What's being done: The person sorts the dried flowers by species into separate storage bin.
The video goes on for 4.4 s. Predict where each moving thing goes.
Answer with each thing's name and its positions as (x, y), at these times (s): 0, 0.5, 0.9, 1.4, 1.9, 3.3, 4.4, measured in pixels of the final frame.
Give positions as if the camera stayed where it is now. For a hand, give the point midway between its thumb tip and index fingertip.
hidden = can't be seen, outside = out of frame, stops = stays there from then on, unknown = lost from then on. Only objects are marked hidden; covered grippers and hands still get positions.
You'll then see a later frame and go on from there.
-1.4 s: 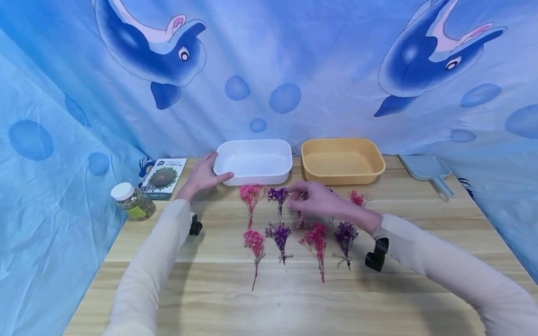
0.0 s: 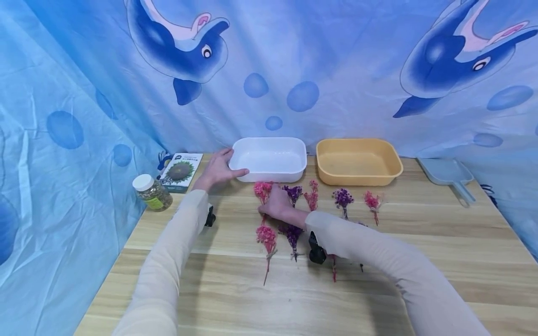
pink dried flower bunch: (262, 194) (260, 195) (259, 195) (255, 195) (255, 192) (268, 153) (259, 152)
right hand: (261, 199) (261, 199) (260, 198) (256, 199) (256, 198) (270, 156) (262, 152)

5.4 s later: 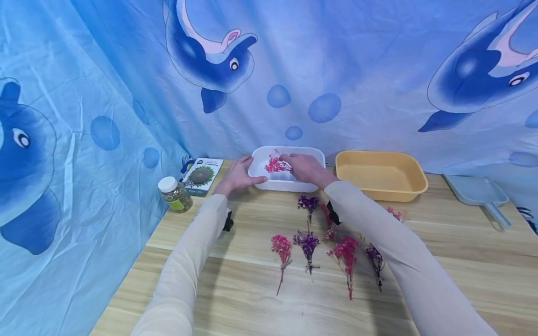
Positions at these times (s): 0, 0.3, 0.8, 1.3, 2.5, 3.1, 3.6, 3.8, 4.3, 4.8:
slender pink dried flower bunch: (327, 213) (327, 213) (327, 213) (327, 213) (327, 213) (330, 207) (331, 204) (332, 203) (333, 198) (335, 190)
right hand: (280, 165) (280, 166) (288, 163) (310, 172) (328, 206) (325, 209) (328, 206) (328, 204) (329, 199) (330, 192)

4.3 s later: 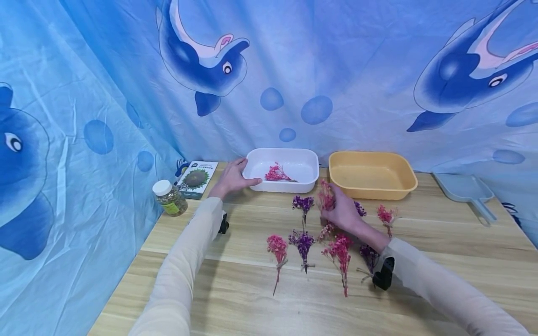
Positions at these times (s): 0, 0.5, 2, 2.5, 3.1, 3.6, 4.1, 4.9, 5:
slender pink dried flower bunch: (326, 197) (328, 190) (297, 167) (285, 166) (277, 170) (279, 173) (279, 173) hidden hidden
right hand: (322, 199) (323, 191) (294, 168) (282, 166) (275, 170) (280, 166) (306, 162) (361, 177) (370, 180)

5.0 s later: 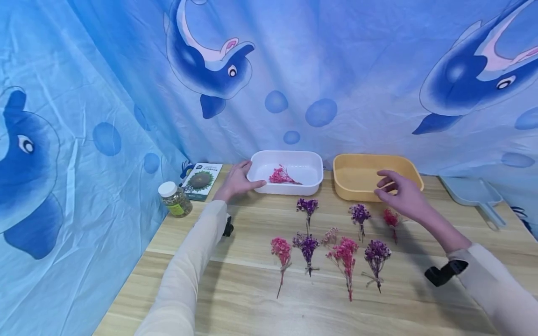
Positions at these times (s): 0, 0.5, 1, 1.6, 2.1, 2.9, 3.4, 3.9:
small pink dried flower sprig: (392, 221) (392, 221) (392, 221) (390, 219) (390, 219) (390, 219) (388, 214) (380, 204)
right hand: (374, 183) (403, 208) (400, 221) (390, 219) (388, 221) (391, 222) (389, 217) (379, 207)

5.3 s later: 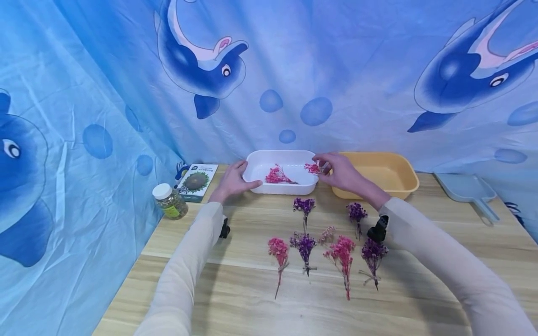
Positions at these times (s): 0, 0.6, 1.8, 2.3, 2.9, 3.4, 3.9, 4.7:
small pink dried flower sprig: (314, 169) (296, 165) (294, 171) stops
right hand: (312, 168) (293, 164) (286, 165) (290, 183) (286, 231) (273, 256) (267, 258) (268, 263)

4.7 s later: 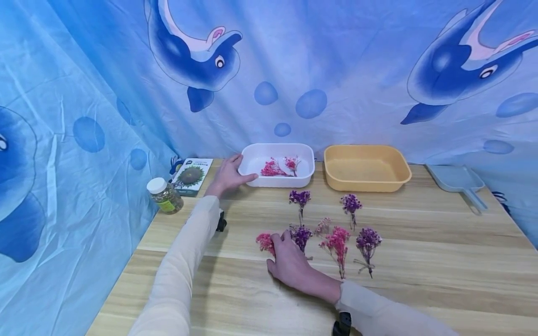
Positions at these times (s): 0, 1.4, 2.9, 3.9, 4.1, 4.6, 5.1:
long-stemmed pink dried flower bunch: (267, 245) (276, 216) (274, 166) stops
right hand: (265, 255) (274, 221) (273, 164) (274, 162) (286, 160) (322, 187) (340, 235)

